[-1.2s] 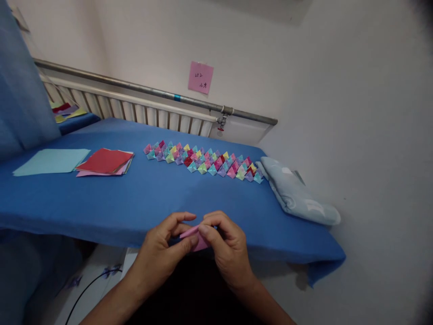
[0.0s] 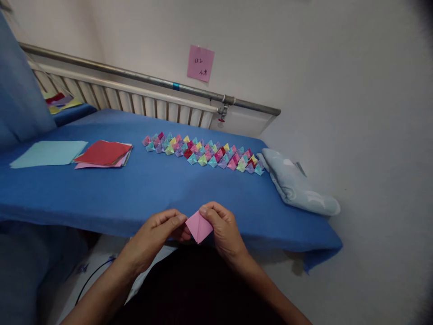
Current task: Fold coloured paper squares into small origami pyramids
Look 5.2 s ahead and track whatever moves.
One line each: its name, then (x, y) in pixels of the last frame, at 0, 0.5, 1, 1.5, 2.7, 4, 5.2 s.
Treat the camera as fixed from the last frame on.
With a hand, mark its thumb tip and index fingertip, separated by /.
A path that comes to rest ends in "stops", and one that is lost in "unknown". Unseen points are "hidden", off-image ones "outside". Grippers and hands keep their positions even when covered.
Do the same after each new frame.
pink folded origami paper: (199, 227) (201, 226) (201, 229) (204, 234) (200, 235) (188, 225) (182, 216)
left hand: (188, 213)/(190, 228) (193, 224)/(191, 225) (195, 228)/(197, 229) (194, 241)/(206, 241) (188, 232)/(194, 233) (182, 216)/(182, 228) (185, 203)/(176, 218)
right hand: (201, 206)/(202, 217) (200, 209)/(204, 216) (200, 210)/(199, 217) (209, 215)/(207, 222) (209, 218)/(207, 225) (191, 218)/(191, 229) (195, 220)/(195, 229)

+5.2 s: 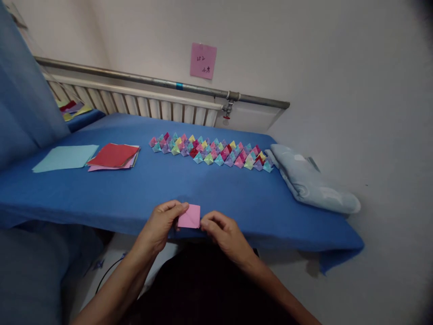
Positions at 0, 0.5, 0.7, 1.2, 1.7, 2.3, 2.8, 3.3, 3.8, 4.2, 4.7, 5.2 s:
pink folded origami paper: (189, 216) (195, 219) (198, 213) (199, 216) (197, 218) stops
left hand: (192, 203)/(184, 217) (203, 203)/(193, 212) (191, 200)/(193, 200) (188, 220)/(196, 219) (192, 224)/(195, 218) (192, 222)/(195, 217) (191, 220)/(194, 219) (193, 215)/(194, 216) (193, 212)/(195, 210) (194, 212)/(194, 210) (184, 220)/(197, 216) (196, 213)/(205, 210)
right hand: (202, 219)/(203, 229) (203, 226)/(193, 221) (203, 221)/(196, 216) (211, 222)/(202, 212) (203, 226)/(197, 217) (202, 223)/(199, 219) (204, 219)/(198, 219) (206, 215)/(202, 218) (205, 216)/(198, 217) (205, 216)/(198, 216) (211, 222)/(199, 215) (214, 223)/(199, 216)

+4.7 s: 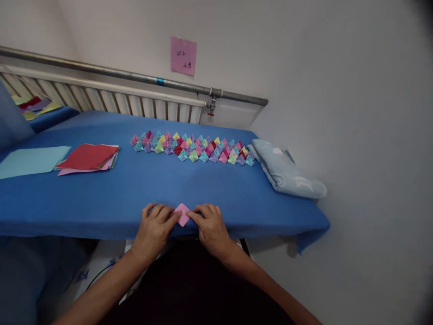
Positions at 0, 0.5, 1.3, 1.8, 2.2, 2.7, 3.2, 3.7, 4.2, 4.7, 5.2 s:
pink folded origami paper: (182, 215) (184, 217) (179, 205) (188, 206) (187, 218) (188, 213) stops
left hand: (169, 218)/(182, 213) (181, 211)/(190, 207) (179, 198)/(171, 200) (181, 202)/(184, 209) (180, 222)/(186, 217) (180, 219)/(185, 216) (182, 212)/(180, 215) (182, 209)/(178, 214) (180, 210)/(181, 208) (173, 223)/(186, 215) (171, 222)/(183, 214)
right hand: (196, 218)/(184, 212) (199, 218)/(185, 213) (188, 213)/(190, 200) (197, 210)/(188, 209) (194, 225)/(188, 220) (197, 216)/(193, 217) (197, 210)/(197, 216) (197, 210)/(199, 216) (197, 211)/(200, 216) (197, 211)/(199, 216) (201, 213)/(204, 216)

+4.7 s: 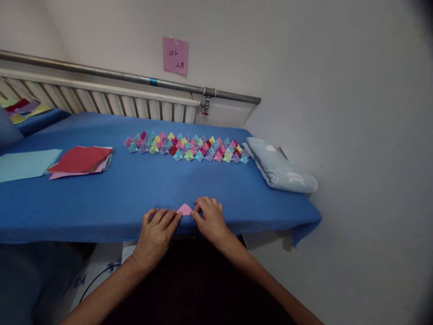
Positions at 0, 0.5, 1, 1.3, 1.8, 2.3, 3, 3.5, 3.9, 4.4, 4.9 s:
pink folded origami paper: (185, 210) (185, 211) (189, 212) (189, 211) (189, 205) (191, 199) (190, 199) (189, 206) (186, 214) (189, 214) (193, 224)
left hand: (169, 222)/(182, 214) (167, 222)/(179, 214) (186, 210)/(184, 213) (187, 210)/(184, 213) (184, 206)/(184, 210) (188, 202)/(191, 202) (185, 198)/(189, 197) (187, 208)/(185, 197) (190, 217)/(184, 198) (193, 221)/(188, 221) (195, 230)/(190, 236)
right hand: (193, 210)/(195, 214) (197, 211)/(199, 214) (201, 206)/(201, 206) (201, 207)/(201, 206) (201, 206)/(202, 205) (192, 202)/(193, 200) (194, 199)/(188, 195) (199, 213)/(186, 208) (192, 211)/(189, 211) (191, 210)/(191, 215) (198, 209)/(202, 222)

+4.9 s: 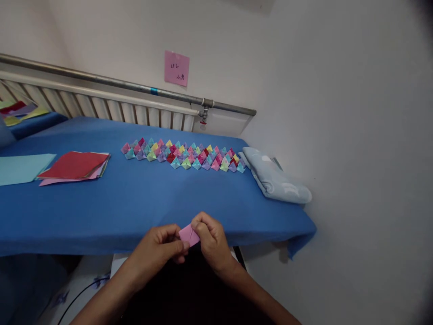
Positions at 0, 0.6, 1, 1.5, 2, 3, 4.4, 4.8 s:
pink folded origami paper: (189, 236) (188, 227) (192, 224) (190, 223) (187, 225) (188, 240) (186, 219) (186, 219)
left hand: (191, 243)/(187, 249) (191, 236)/(185, 246) (187, 231)/(183, 228) (188, 232)/(184, 232) (186, 228)/(182, 232) (187, 237)/(171, 236) (175, 219)/(185, 221) (178, 222)/(184, 219)
right hand: (195, 221)/(199, 234) (190, 217)/(193, 226) (193, 216)/(194, 225) (192, 215)/(191, 225) (189, 219)/(189, 228) (183, 227)/(185, 235) (191, 222)/(187, 223) (190, 222)/(186, 224)

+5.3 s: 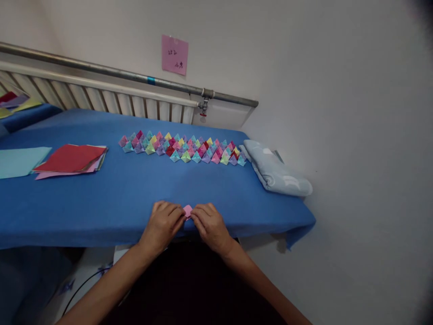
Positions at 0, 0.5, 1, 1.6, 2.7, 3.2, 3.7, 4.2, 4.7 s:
pink folded origami paper: (187, 211) (188, 212) (187, 212) (187, 212) (186, 213) (187, 211) (187, 213) (185, 200) (187, 209)
left hand: (185, 215)/(186, 215) (182, 213)/(183, 215) (184, 209)/(181, 214) (184, 206)/(179, 210) (182, 206)/(178, 204) (182, 206)/(175, 206) (179, 210)/(188, 211) (184, 201)/(182, 204) (183, 208)/(186, 213)
right hand: (193, 214)/(187, 216) (194, 213)/(189, 218) (193, 207)/(193, 215) (194, 207)/(196, 213) (189, 210)/(195, 208) (195, 211)/(197, 209) (204, 201)/(206, 201) (186, 206)/(185, 204) (191, 210)/(186, 212)

